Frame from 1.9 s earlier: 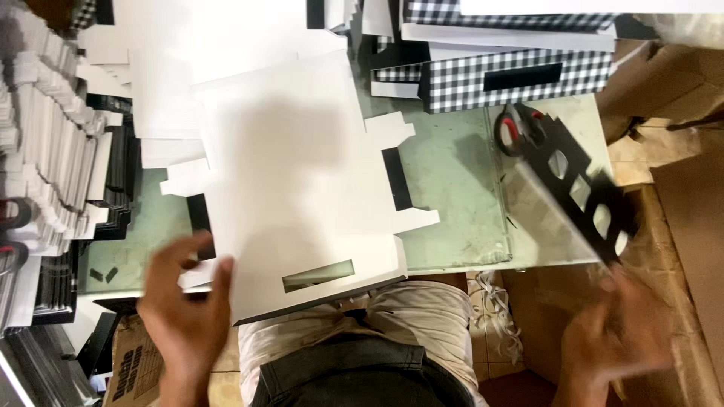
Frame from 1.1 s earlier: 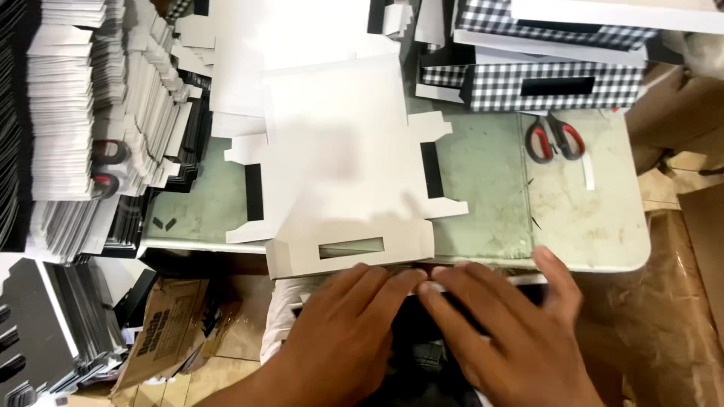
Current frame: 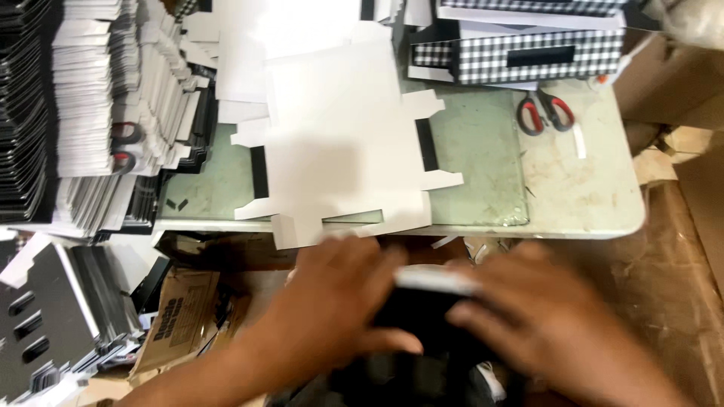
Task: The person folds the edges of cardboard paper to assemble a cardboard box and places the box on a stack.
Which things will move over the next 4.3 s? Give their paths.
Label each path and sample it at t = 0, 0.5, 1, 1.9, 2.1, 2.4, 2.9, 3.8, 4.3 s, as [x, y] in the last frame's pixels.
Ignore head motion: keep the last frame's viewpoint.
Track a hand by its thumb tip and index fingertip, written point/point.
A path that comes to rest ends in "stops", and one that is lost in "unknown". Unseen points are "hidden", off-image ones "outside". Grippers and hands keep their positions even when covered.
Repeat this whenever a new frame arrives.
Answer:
black cardboard insert with three cutouts: [428, 339] [535, 216] [541, 204] [541, 204] [541, 204] [541, 204] [541, 204] [552, 214] [515, 198]
white cardboard box blank with black side flaps: [342, 153] [341, 143] [338, 145] [334, 141] [333, 141] [335, 141] [337, 143] [335, 136] [335, 136]
left hand: [416, 342]/[386, 269] [288, 183]/[243, 173] [284, 178]/[242, 157] [288, 147]/[283, 150] [266, 148]/[278, 145] [302, 152]/[291, 116] [317, 159]/[299, 114] [268, 195]/[267, 187] [461, 255]/[456, 203]
right hand: [465, 311]/[457, 268] [501, 168]/[515, 149] [412, 170]/[424, 155] [360, 204]/[390, 148] [367, 200]/[390, 149] [366, 197]/[385, 141] [354, 188]/[384, 121] [514, 292]/[523, 249] unknown

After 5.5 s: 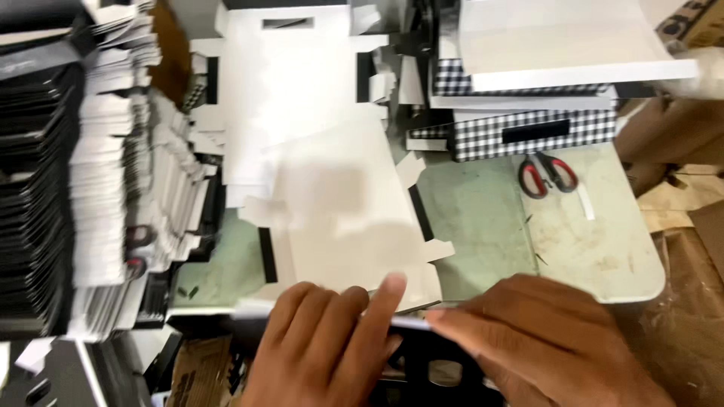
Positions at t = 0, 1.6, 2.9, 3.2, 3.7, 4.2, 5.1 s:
black cardboard insert with three cutouts: [413, 356] hidden [392, 262] [388, 277] [387, 289] [362, 300] [396, 288]
left hand: [401, 349]/[393, 289] outside [358, 279]/[254, 216] [344, 290]/[249, 206] [362, 291]/[270, 205] [378, 302]/[292, 223] [388, 303]/[323, 220]

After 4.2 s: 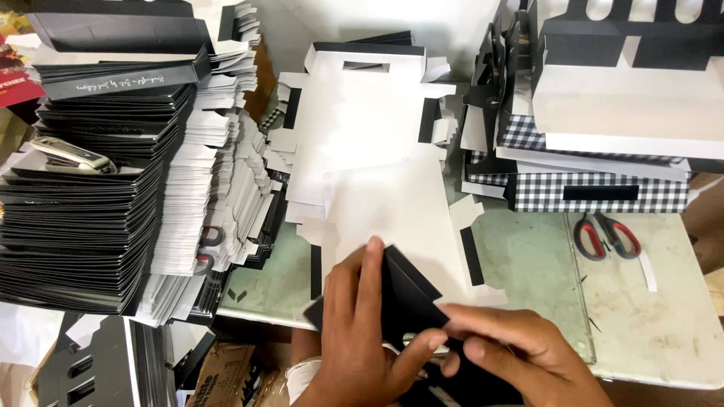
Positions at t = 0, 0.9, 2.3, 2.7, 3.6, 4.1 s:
black cardboard insert with three cutouts: [416, 328] [446, 323] [482, 310] [475, 302] [422, 329] [433, 316]
left hand: [442, 330]/[371, 243] [442, 335]/[389, 245] [406, 340]/[385, 265] [396, 331]/[378, 276] [373, 333]/[340, 254] [387, 305]/[383, 252]
right hand: [468, 344]/[440, 305] [493, 313]/[477, 292] [493, 336]/[448, 297] [444, 339]/[432, 321] [414, 351]/[404, 335] [419, 351]/[405, 340]

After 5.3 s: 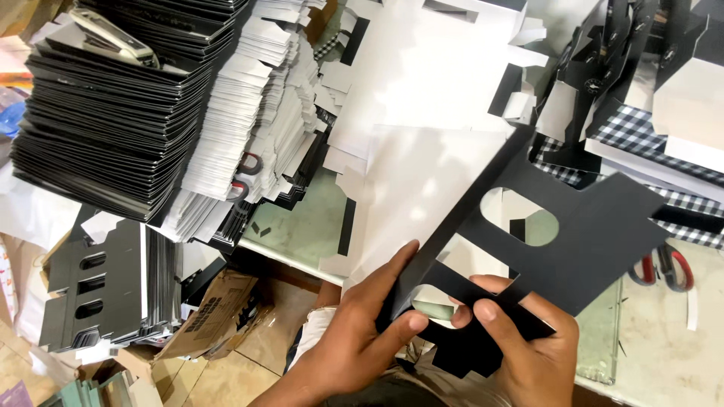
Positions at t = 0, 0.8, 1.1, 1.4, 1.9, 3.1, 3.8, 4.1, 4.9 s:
black cardboard insert with three cutouts: [503, 258] [515, 261] [508, 241] [516, 240] [528, 253] [503, 309] [503, 317] [497, 321] [492, 299]
left hand: [420, 315]/[411, 244] [428, 311]/[437, 260] [431, 305]/[415, 235] [433, 311]/[404, 270] [432, 317]/[426, 274] [459, 327]/[438, 261] [482, 331]/[468, 259] [466, 297]/[479, 273] [489, 311]/[465, 245]
right hand: [479, 297]/[472, 281] [477, 312]/[468, 290] [456, 320]/[451, 303] [457, 318]/[455, 301] [451, 318]/[450, 300] [512, 317]/[508, 302] [519, 323]/[515, 319] [494, 331]/[491, 319] [499, 324]/[498, 306]

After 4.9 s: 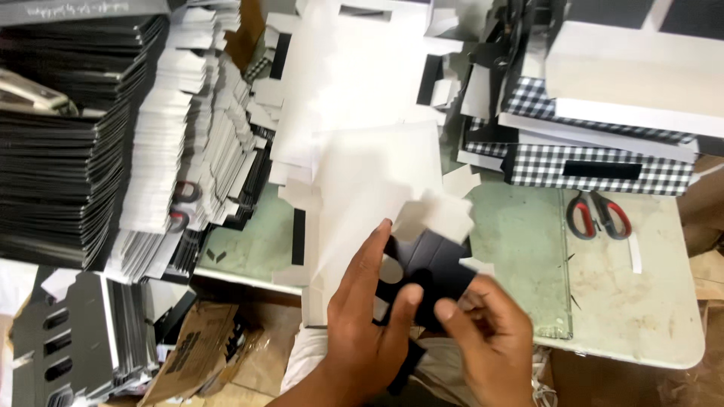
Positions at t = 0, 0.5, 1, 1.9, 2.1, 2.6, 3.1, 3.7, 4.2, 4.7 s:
black cardboard insert with three cutouts: [424, 277] [442, 289] [453, 287] [473, 285] [477, 284] [466, 268] [490, 273] [508, 264] [527, 278] [478, 234]
left hand: [411, 289]/[384, 231] [449, 316]/[411, 248] [460, 318]/[423, 245] [454, 328]/[415, 245] [457, 328]/[417, 242] [426, 291]/[395, 244] [440, 305]/[427, 267] [427, 310]/[409, 272] [434, 318]/[423, 281] [389, 277]/[386, 240]
right hand: [441, 300]/[440, 283] [449, 310]/[441, 304] [464, 305]/[464, 310] [512, 291]/[510, 270] [519, 287]/[521, 253] [442, 319]/[453, 280] [454, 312]/[469, 298] [473, 305]/[497, 266] [455, 311]/[471, 308] [468, 297]/[476, 293]

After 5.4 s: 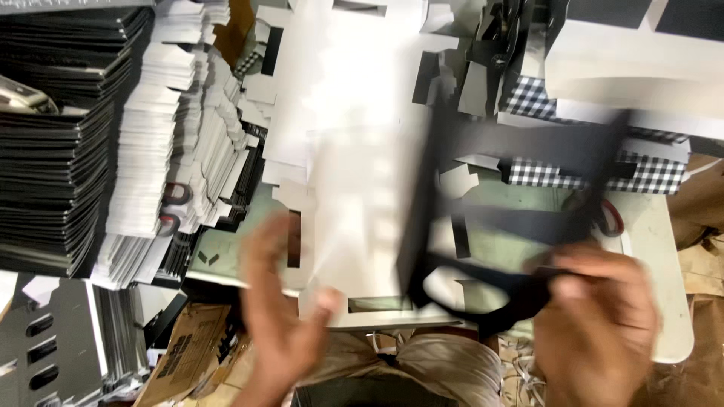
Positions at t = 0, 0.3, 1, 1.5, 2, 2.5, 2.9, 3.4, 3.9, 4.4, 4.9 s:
black cardboard insert with three cutouts: [509, 215] [485, 246] [388, 216] [388, 221] [384, 221] [386, 214] [387, 213] [388, 218] [384, 223] [377, 221] [377, 216]
left hand: [333, 288]/[297, 225] [353, 267]/[380, 291] [347, 219]/[289, 175] [350, 299]/[353, 254] [343, 283]/[347, 261] [340, 260]/[338, 255] [343, 257]/[341, 257] [331, 271]/[340, 275] [386, 264]/[396, 257] [400, 295]/[398, 264] [397, 249]/[388, 246]
right hand: [558, 286]/[566, 267] [486, 305]/[505, 286] [375, 285]/[374, 255] [385, 283]/[373, 263] [379, 281]/[368, 264] [368, 258]/[369, 244] [366, 257]/[370, 255] [433, 285]/[427, 258] [443, 288]/[433, 256] [430, 280]/[426, 267] [428, 248]/[430, 230]

